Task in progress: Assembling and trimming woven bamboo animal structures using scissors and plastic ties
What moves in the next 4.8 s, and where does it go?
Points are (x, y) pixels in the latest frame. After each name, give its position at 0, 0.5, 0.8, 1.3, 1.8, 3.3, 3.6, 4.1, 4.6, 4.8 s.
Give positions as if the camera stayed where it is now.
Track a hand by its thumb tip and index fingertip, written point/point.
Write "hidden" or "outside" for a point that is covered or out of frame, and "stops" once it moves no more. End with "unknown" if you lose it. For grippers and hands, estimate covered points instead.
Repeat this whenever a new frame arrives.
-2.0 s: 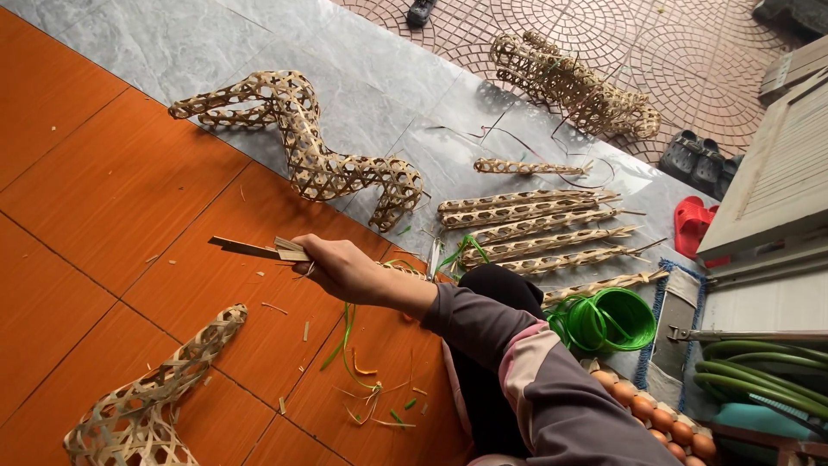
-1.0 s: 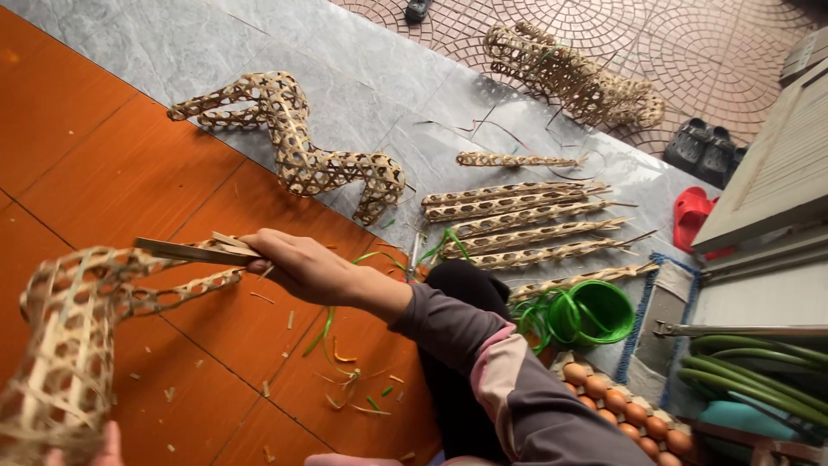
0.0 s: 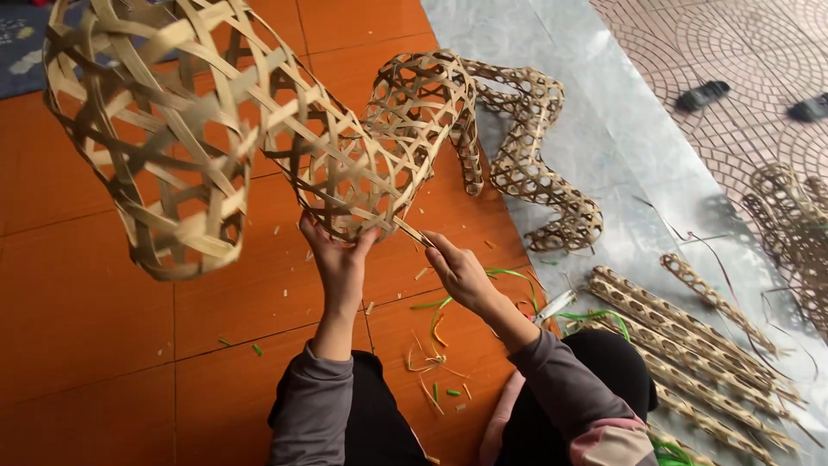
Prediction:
woven bamboo horse body: (375, 155) (389, 177) (397, 188) (410, 200) (435, 194) (430, 201) (421, 192) (418, 193) (411, 178) (407, 177)
woven bamboo leg tube: (417, 236) (419, 242) (430, 244) (525, 317) (514, 310) (509, 304) (508, 310) (508, 311) (448, 250) (444, 248)
left hand: (376, 224)/(314, 199) (392, 242)/(356, 218) (405, 256)/(368, 225) (407, 256)/(367, 235) (413, 252)/(377, 229) (424, 258)/(378, 247) (408, 249)/(364, 236) (408, 242)/(364, 231) (415, 235)/(366, 216) (411, 234)/(364, 213)
right hand: (430, 251)/(418, 235) (421, 250)/(430, 254) (426, 248)/(439, 244) (433, 246)/(439, 242) (428, 251)/(423, 244) (448, 243)/(459, 244) (425, 258)/(425, 234) (434, 253)/(434, 232) (436, 267)/(452, 236) (440, 268)/(445, 236)

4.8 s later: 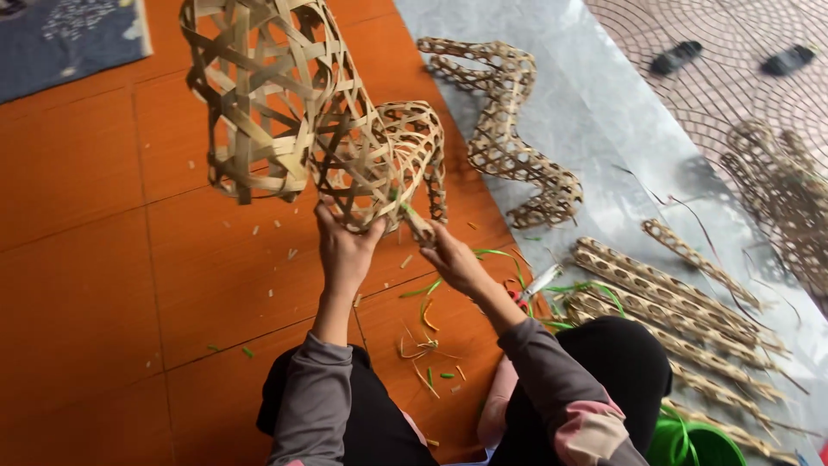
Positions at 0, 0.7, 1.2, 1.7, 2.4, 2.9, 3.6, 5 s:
woven bamboo horse body: (375, 162) (389, 169) (379, 198) (382, 181) (390, 180) (400, 184) (394, 186) (386, 207)
woven bamboo leg tube: (422, 230) (415, 285) (414, 278) (424, 285) (434, 291) (432, 296) (446, 318) (397, 314)
left hand: (384, 219)/(335, 202) (400, 233)/(376, 220) (383, 232)/(339, 213) (385, 242)/(375, 231) (388, 249)/(377, 238) (403, 245)/(383, 251) (375, 247)/(344, 231) (372, 259)/(355, 269)
right hand: (419, 251)/(422, 219) (403, 250)/(404, 230) (404, 246)/(401, 222) (399, 249)/(398, 244) (406, 262)/(406, 248) (405, 264)/(408, 249) (392, 265)/(405, 254) (417, 261)/(416, 257)

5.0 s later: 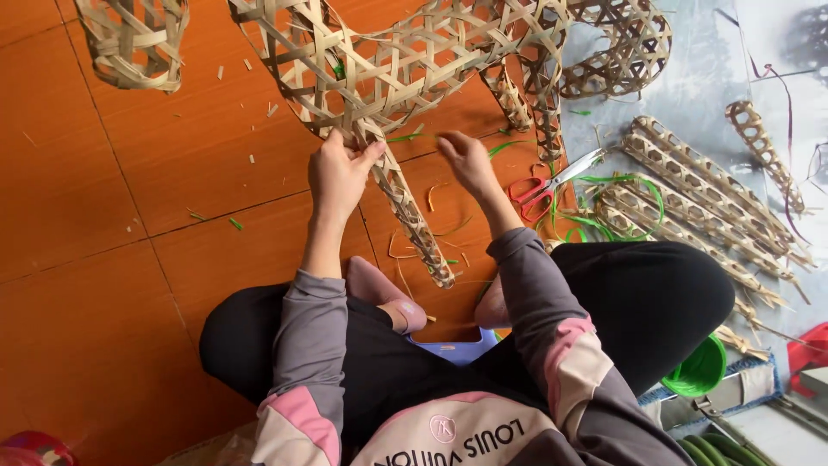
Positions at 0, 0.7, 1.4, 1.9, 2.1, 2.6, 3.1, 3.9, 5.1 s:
woven bamboo horse body: (401, 65) (356, 95) (350, 119) (350, 119) (350, 119) (350, 119) (350, 119) (350, 119) (381, 112)
woven bamboo leg tube: (408, 210) (402, 224) (454, 305) stops
green plastic tie strip: (498, 148) (485, 157) (573, 187) (275, 156) outside (370, 104) (421, 172) (429, 209) (432, 165)
left hand: (378, 141)/(356, 153) (343, 151)/(332, 160) (554, 217)/(551, 165) (161, 93)/(197, 72) (123, 108)/(176, 88) (413, 161)/(440, 188) (461, 204)/(456, 176) (399, 214)/(403, 213) (366, 177)/(370, 169)
right hand: (435, 140)/(434, 133) (482, 176)/(481, 181) (659, 186)/(620, 190) (802, 438)/(811, 417) outside (506, 246)/(517, 230) (468, 204)/(464, 201) (520, 196)/(513, 186) (436, 168)/(440, 164)

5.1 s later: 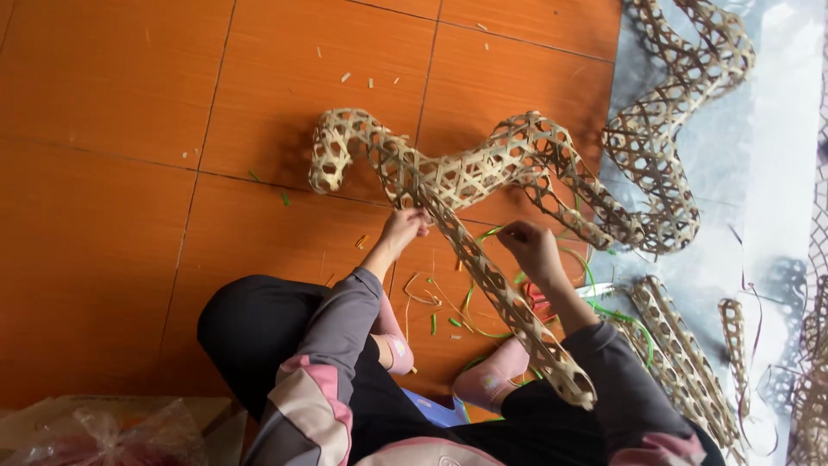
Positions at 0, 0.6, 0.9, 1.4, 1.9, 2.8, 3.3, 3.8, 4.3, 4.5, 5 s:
woven bamboo horse body: (466, 175) (507, 255) (509, 250) (511, 250) (522, 249) stops
green plastic tie strip: (489, 234) (487, 250) (486, 258) (484, 271) (468, 248) (450, 225) (430, 234) (422, 257) (416, 259) (428, 242) (447, 261)
left hand: (423, 217)/(428, 213) (446, 286)/(444, 293) (448, 286)/(446, 298) (447, 272)/(449, 282) (479, 258)/(473, 265) (482, 265)/(480, 268) (478, 260)/(478, 259) (465, 264)/(460, 272) (469, 255)/(461, 268) (482, 267)/(482, 270) (475, 255)/(474, 266)
right hand: (497, 238)/(500, 236) (479, 285)/(476, 283) (475, 282)/(468, 275) (473, 280)/(464, 273) (483, 280)/(483, 289) (482, 261)/(478, 260) (483, 266)/(476, 257) (487, 266)/(490, 264) (484, 259)/(478, 269) (474, 276)/(477, 272) (495, 262)/(495, 267)

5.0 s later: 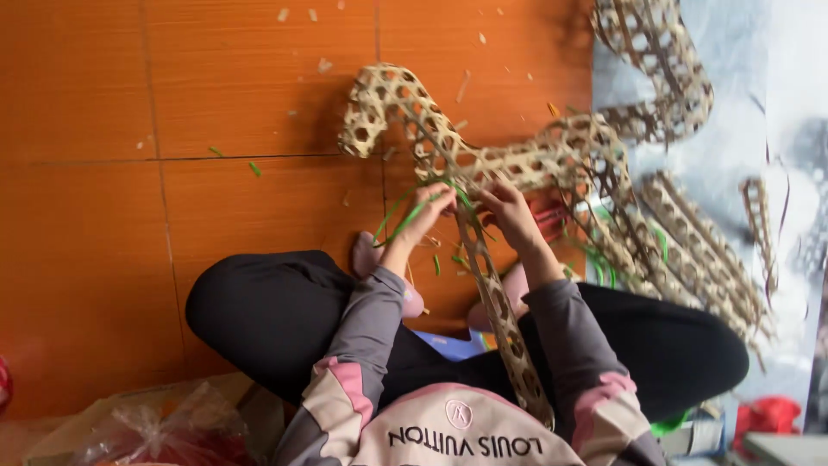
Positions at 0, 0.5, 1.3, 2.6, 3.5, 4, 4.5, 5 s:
green plastic tie strip: (427, 202) (422, 143) (458, 117) (506, 127) (493, 141) (493, 142) (466, 144) (461, 145)
left hand: (455, 189)/(456, 200) (464, 203)/(468, 193) (471, 197)/(470, 184) (462, 189)/(462, 191) (457, 205)/(461, 164) (453, 208)/(470, 180) (447, 203)/(455, 201) (444, 203)/(451, 202)
right hand: (478, 191)/(480, 196) (471, 196)/(471, 197) (488, 167)/(496, 164) (469, 201)/(471, 199) (462, 197)/(462, 199) (474, 169)/(467, 161) (531, 221)/(528, 215) (537, 222)/(538, 219)

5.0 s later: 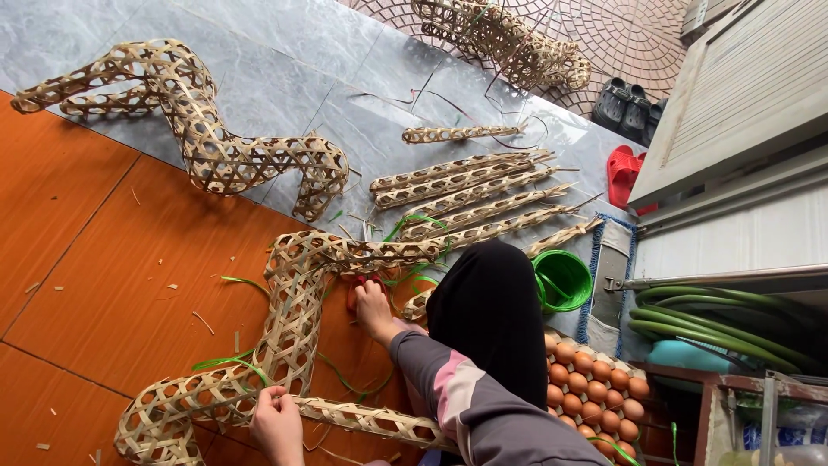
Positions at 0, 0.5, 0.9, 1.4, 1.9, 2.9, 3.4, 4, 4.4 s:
green plastic tie strip: (235, 362) (238, 361) (238, 362) (226, 361) (243, 333) (207, 393) (194, 394) (190, 406) (170, 425)
red-handled scissors: (366, 277) (365, 278) (371, 276) (358, 317) (355, 317) (324, 369) (321, 377) (323, 362) (320, 367)
left hand: (282, 401)/(285, 393) (283, 399)/(287, 390) (280, 399)/(287, 391) (275, 382)/(274, 377) (290, 360)/(274, 369) (225, 387)/(237, 385) (231, 379)/(240, 372) (221, 386)/(226, 376) (210, 399)/(224, 385)
right hand: (362, 299)/(360, 297) (362, 301)/(368, 279) (363, 305)/(374, 282) (348, 314)/(350, 318) (350, 331)/(349, 327) (339, 387)/(345, 360) (331, 401)/(337, 369) (340, 366)/(337, 355) (336, 374)/(328, 363)

